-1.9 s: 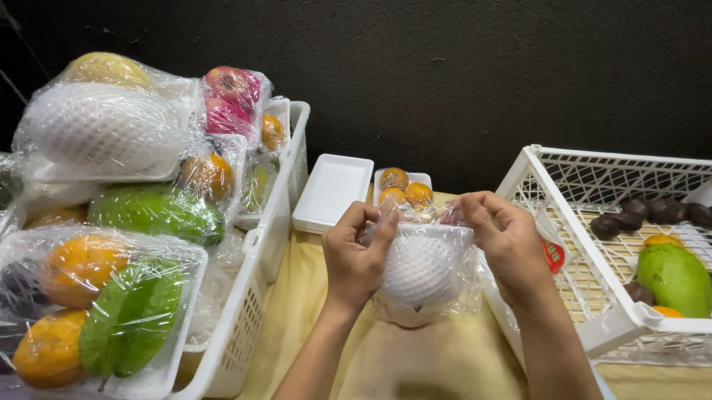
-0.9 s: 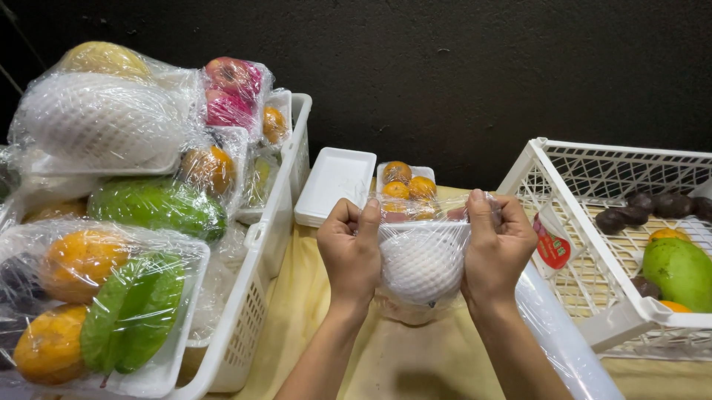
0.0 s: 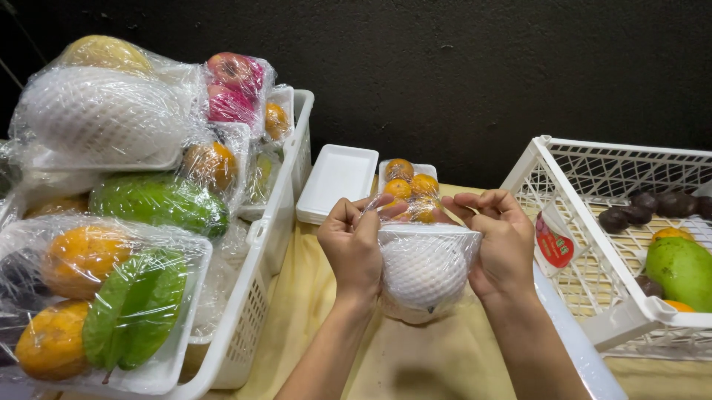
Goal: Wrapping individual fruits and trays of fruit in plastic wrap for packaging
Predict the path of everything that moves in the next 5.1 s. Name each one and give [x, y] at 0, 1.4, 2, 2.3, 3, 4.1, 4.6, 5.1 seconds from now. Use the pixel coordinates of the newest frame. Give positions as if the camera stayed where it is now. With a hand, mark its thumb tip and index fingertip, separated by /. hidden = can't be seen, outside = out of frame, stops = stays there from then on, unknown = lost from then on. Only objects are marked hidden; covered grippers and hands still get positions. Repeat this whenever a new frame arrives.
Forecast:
plastic-wrapped tray with apple and netted pear: [426, 269] [412, 266] [408, 267] [411, 262] [391, 246] [385, 259] stops
left hand: [376, 221]/[358, 241] [377, 216]/[359, 237] [373, 220]/[393, 220] [364, 197]/[400, 204] [366, 207]/[364, 210] [363, 204]/[359, 213] [351, 214]/[346, 215] [345, 211]/[335, 222]
right hand: [465, 232]/[481, 205] [401, 230]/[409, 223] [409, 224]/[403, 219] [418, 216]/[413, 213] [454, 203]/[434, 214] [420, 211]/[420, 214] [421, 210]/[428, 201] [431, 211]/[435, 203]

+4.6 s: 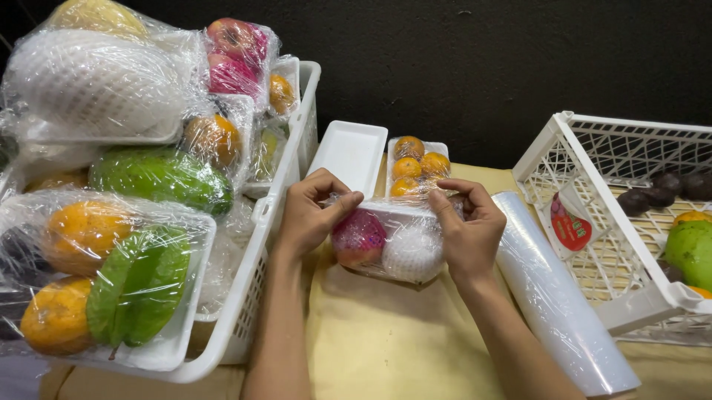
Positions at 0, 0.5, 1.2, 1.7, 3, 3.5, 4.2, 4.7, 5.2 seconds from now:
left hand: [358, 195]/[353, 195] [353, 191]/[342, 202] [350, 189]/[342, 201] [352, 191]/[345, 200] [349, 197]/[352, 183] [348, 203]/[381, 202] [348, 202]/[382, 199] [349, 200]/[375, 195] [351, 200]/[368, 185]
right hand: [432, 191]/[440, 182] [443, 192]/[447, 184] [471, 174]/[448, 173] [454, 184]/[450, 193] [437, 207]/[427, 186] [454, 211]/[450, 186] [391, 217]/[387, 208] [404, 205]/[414, 212] [387, 230]/[380, 205]

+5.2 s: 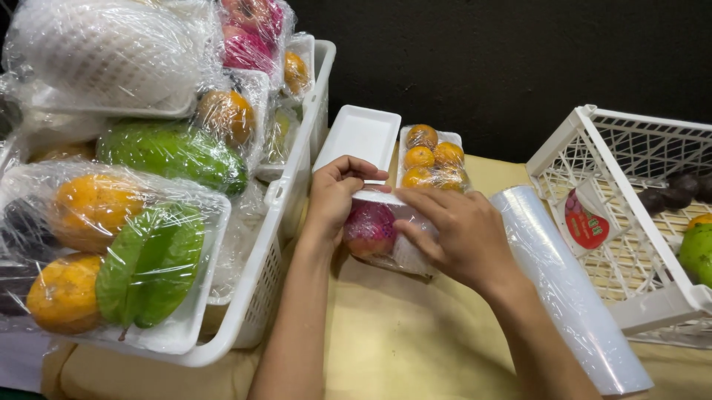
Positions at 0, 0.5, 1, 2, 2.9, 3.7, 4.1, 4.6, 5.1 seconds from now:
plastic-wrapped tray with apple and netted pear: [395, 232] [409, 203] [443, 165] [417, 218] [415, 232] [411, 235] [413, 233] stops
left hand: [364, 188]/[383, 173] [333, 147]/[345, 142] [401, 172]/[393, 142] [390, 231]/[389, 178] [410, 197]/[403, 194] [418, 199]/[412, 199] [416, 192]/[409, 194] [412, 189]/[398, 195] [406, 182]/[396, 190]
right hand: [402, 220]/[396, 194] [410, 216]/[433, 171] [482, 163]/[452, 169] [503, 163]/[460, 170] [439, 197]/[432, 194] [442, 186]/[437, 194] [443, 189]/[442, 191] [452, 191]/[452, 195] [456, 188]/[455, 194]

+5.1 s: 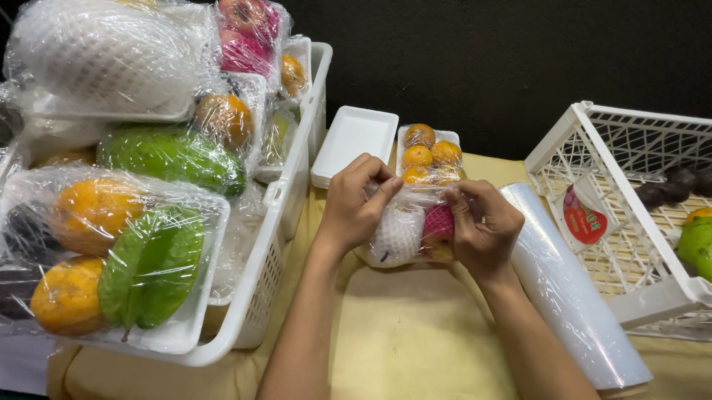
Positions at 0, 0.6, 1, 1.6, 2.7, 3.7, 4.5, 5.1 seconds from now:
left hand: [402, 179]/[393, 187] [413, 191]/[404, 199] [409, 193]/[414, 183] [402, 197]/[418, 205] [401, 196]/[411, 204] [391, 178]/[396, 182] [400, 191]/[406, 188] [392, 183]/[408, 176]
right hand: [452, 185]/[451, 190] [447, 185]/[448, 191] [442, 187]/[440, 174] [459, 200]/[445, 182] [459, 194]/[434, 206] [455, 187]/[442, 187] [453, 186]/[441, 190] [463, 189]/[446, 178]

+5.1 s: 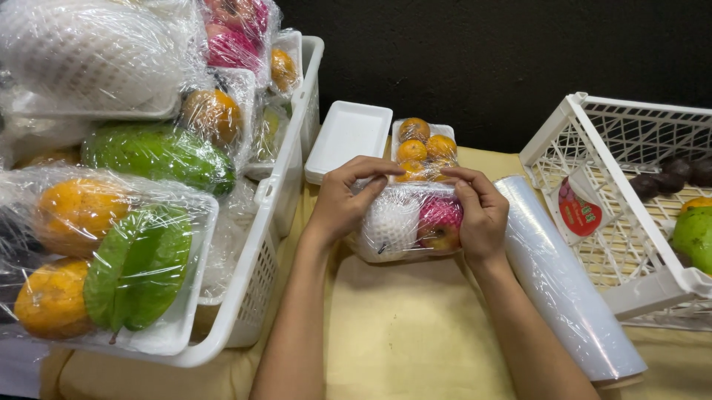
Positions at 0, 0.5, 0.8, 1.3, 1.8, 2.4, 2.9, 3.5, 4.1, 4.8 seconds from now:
plastic-wrapped tray with apple and netted pear: [409, 222] [408, 224] [413, 225] [408, 220] [426, 180] [399, 179] [407, 180] [412, 178] [420, 187] [425, 186]
left hand: [387, 179]/[403, 171] [396, 185]/[399, 186] [419, 196]/[426, 186] [389, 176]/[394, 162] [379, 162]/[390, 152] [308, 154]/[358, 140] [333, 154]/[376, 145] [345, 151]/[351, 156] [353, 152]/[355, 154] [376, 169]/[382, 165]
right hand: [459, 184]/[442, 173] [447, 184]/[441, 185] [447, 184]/[441, 185] [450, 180]/[445, 182] [487, 171]/[475, 184] [465, 176]/[444, 167] [474, 178]/[445, 169] [472, 180]/[452, 168] [466, 181]/[437, 178] [470, 186]/[455, 190]

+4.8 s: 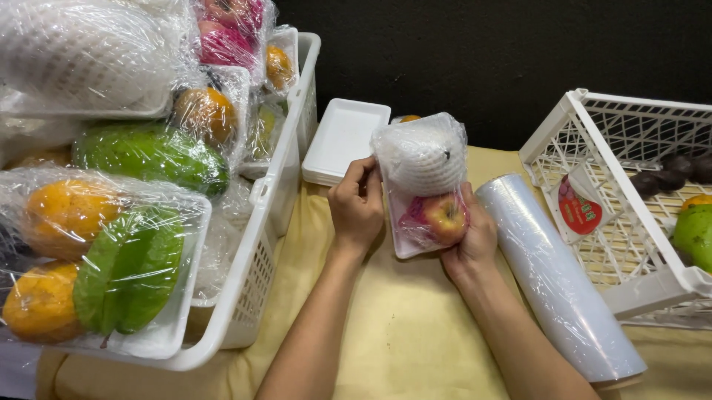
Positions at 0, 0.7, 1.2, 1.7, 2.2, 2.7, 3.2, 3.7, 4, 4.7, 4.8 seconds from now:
plastic-wrapped tray with apple and netted pear: [423, 184] [430, 180] [428, 176] [422, 189] [407, 193] [406, 194] [409, 199] [421, 204] [417, 204] [390, 183] [391, 182]
left hand: [373, 167]/[379, 164] [386, 161]/[380, 147] [404, 169]/[396, 142] [397, 170]/[405, 148] [375, 167]/[390, 150] [371, 166]/[386, 153] [376, 170]/[394, 161] [385, 173]/[405, 167] [383, 174]/[401, 167] [352, 159]/[367, 150] [352, 158]/[368, 148]
right hand: [468, 185]/[454, 189] [472, 182]/[458, 187] [474, 177]/[456, 164] [469, 173]/[467, 175] [476, 180]/[475, 190] [470, 173]/[462, 184] [464, 178]/[457, 187] [459, 171]/[425, 156] [491, 171]/[484, 157] [444, 186]/[442, 198] [452, 184]/[450, 195]

